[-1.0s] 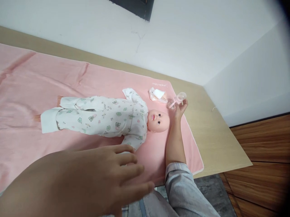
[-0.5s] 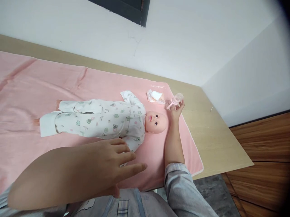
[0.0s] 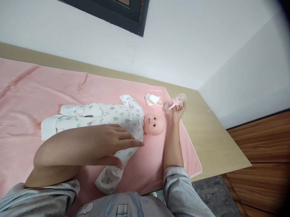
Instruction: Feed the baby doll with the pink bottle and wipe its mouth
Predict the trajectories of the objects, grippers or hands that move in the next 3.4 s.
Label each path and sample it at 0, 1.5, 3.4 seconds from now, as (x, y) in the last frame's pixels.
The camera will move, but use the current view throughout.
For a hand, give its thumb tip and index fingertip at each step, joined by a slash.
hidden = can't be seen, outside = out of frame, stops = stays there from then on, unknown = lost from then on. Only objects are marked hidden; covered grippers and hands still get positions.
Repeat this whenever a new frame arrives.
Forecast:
pink baby bottle: (175, 102) (135, 102) (90, 93)
clear bottle cap: (182, 98) (148, 98) (166, 111)
right hand: (172, 105)/(184, 102) (143, 105)/(153, 83) (162, 108)/(170, 106)

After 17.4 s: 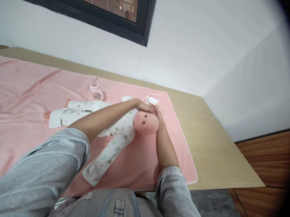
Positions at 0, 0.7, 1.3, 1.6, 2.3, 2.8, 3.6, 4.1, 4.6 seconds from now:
baby doll in white pajamas: (116, 124) (117, 124) (107, 113) stops
white wipe: (153, 101) (153, 101) (152, 100) (148, 105) (133, 112) (133, 110) (136, 122) (137, 121) (137, 119)
left hand: (154, 116)/(154, 120) (154, 110)/(153, 112) (136, 101)/(138, 99) (135, 104)/(140, 94) (131, 116)/(131, 116) (136, 111)/(133, 113) (137, 120)/(136, 122) (136, 119)/(135, 123) (135, 117)/(137, 120)
right hand: (154, 106)/(149, 109) (156, 104)/(151, 105) (157, 105)/(155, 103) (155, 103)/(154, 105) (139, 108)/(141, 103) (133, 106)/(135, 98) (153, 108)/(153, 109) stops

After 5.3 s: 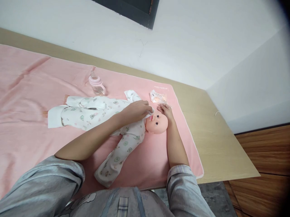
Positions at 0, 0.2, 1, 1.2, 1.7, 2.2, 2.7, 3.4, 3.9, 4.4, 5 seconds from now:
left hand: (146, 112)/(150, 115) (147, 111)/(151, 115) (146, 113)/(154, 119) (147, 113)/(154, 118) (147, 111)/(154, 116) (146, 117)/(152, 121) (147, 118)/(149, 120) (147, 114)/(149, 115) (149, 111)/(151, 114) (148, 115)/(153, 118) (149, 113)/(153, 116)

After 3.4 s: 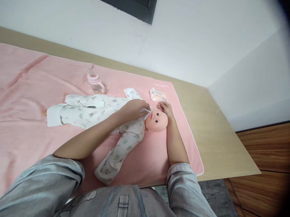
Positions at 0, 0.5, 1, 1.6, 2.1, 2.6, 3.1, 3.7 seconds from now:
white wipe: (147, 112) (150, 109) (152, 112) (152, 110) (143, 92) (151, 98) (165, 95) (161, 93)
left hand: (146, 112)/(148, 113) (148, 109)/(151, 112) (148, 113)/(153, 117) (148, 111)/(153, 114) (140, 96)/(144, 99) (134, 91)/(138, 87) (85, 64)/(80, 58) (91, 70)/(77, 62)
right hand: (160, 102)/(160, 103) (159, 102)/(159, 103) (160, 103)/(160, 103) (159, 102)/(160, 103) (153, 102)/(150, 106) (154, 99)/(151, 100) (166, 97)/(168, 91) (167, 99)/(167, 95)

